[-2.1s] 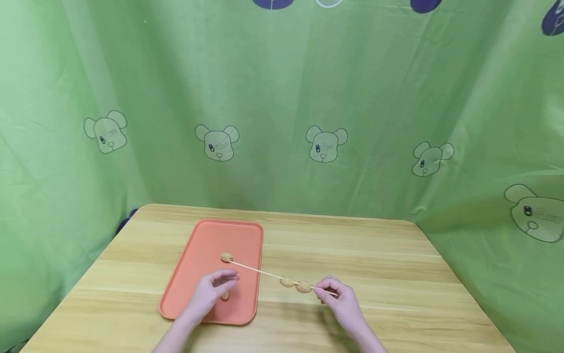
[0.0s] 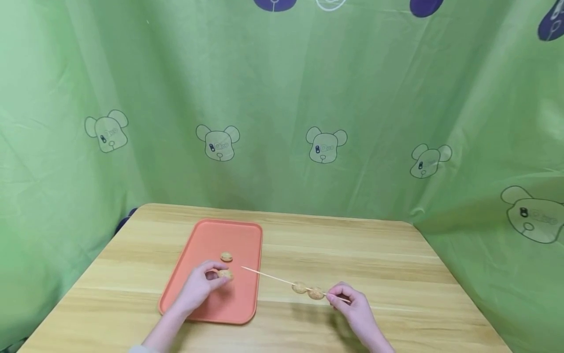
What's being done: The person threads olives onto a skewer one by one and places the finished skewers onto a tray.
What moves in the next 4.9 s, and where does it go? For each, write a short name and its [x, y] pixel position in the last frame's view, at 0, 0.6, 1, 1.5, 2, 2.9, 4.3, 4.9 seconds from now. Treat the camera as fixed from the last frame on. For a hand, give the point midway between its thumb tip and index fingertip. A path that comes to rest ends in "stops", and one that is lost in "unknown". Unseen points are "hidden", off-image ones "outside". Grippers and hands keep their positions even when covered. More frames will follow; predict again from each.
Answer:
wooden skewer with olives: [300, 286] [300, 291] [301, 291] [301, 291] [300, 293] [298, 292] [289, 294] [286, 295]
yellow-brown olive: [225, 275] [232, 270] [235, 271] [235, 272] [237, 273] [243, 278] [255, 285] [258, 287]
left hand: [244, 272] [250, 269] [252, 269] [252, 270] [254, 269] [259, 277] [269, 284] [273, 285]
right hand: [340, 293] [342, 297] [343, 297] [343, 298] [341, 299] [339, 298] [331, 300] [329, 299]

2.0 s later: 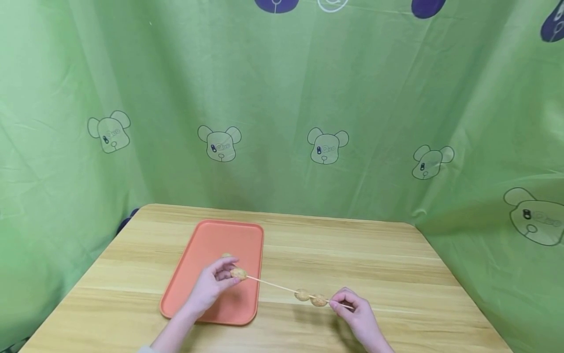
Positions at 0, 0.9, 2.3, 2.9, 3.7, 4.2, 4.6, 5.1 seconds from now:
wooden skewer with olives: [301, 294] [299, 293] [290, 295] [287, 296] [282, 296] [281, 296] [282, 294] [294, 289]
yellow-brown olive: [238, 274] [244, 279] [256, 286] [259, 288] [265, 291] [264, 291] [266, 289] [279, 284]
left hand: [255, 270] [260, 278] [270, 285] [274, 286] [278, 288] [279, 289] [277, 282] [261, 273]
right hand: [343, 301] [340, 299] [332, 301] [330, 301] [325, 301] [322, 302] [324, 300] [335, 298]

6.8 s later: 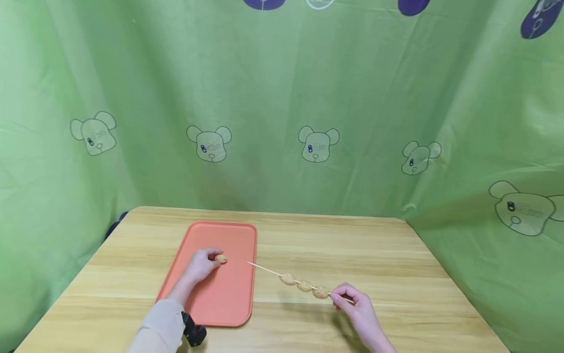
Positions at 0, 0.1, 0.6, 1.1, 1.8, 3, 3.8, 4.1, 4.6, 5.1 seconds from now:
wooden skewer with olives: [303, 284] [303, 285] [303, 286] [301, 286] [298, 288] [297, 290] [292, 292] [290, 292] [289, 292] [284, 293]
yellow-brown olive: [287, 279] [287, 280] [287, 280] [285, 282] [283, 283] [282, 287] [276, 288] [275, 288] [274, 287] [268, 289]
yellow-brown olive: [220, 259] [221, 258] [223, 257] [227, 262] [231, 267] [234, 273] [239, 278] [240, 278] [242, 279] [247, 282]
left hand: [237, 256] [239, 256] [240, 254] [245, 260] [247, 265] [248, 269] [253, 273] [254, 273] [256, 275] [259, 278]
right hand: [343, 293] [343, 293] [344, 293] [342, 295] [339, 294] [339, 297] [333, 297] [332, 297] [329, 296] [325, 297]

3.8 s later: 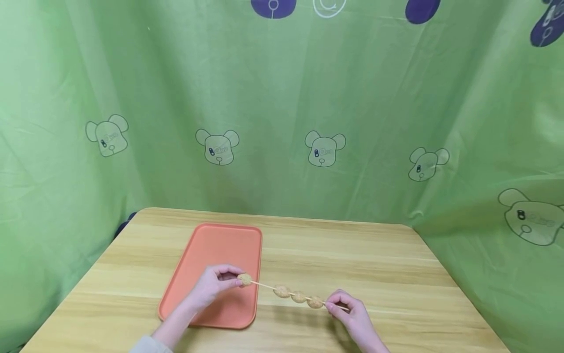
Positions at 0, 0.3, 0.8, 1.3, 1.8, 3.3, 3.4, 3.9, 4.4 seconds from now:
wooden skewer with olives: [297, 296] [295, 296] [294, 295] [288, 296] [281, 298] [251, 264] [249, 258] [231, 262] [224, 267]
yellow-brown olive: [281, 291] [280, 291] [279, 290] [273, 292] [267, 292] [244, 250] [243, 246] [229, 251] [225, 256]
yellow-brown olive: [244, 279] [246, 280] [248, 281] [252, 284] [247, 281] [237, 237] [237, 233] [227, 239] [225, 244]
left hand: [258, 276] [259, 276] [261, 278] [264, 281] [258, 275] [192, 279] [189, 283] [190, 291] [189, 291]
right hand: [338, 302] [337, 302] [334, 300] [330, 302] [324, 308] [275, 286] [271, 282] [247, 282] [235, 288]

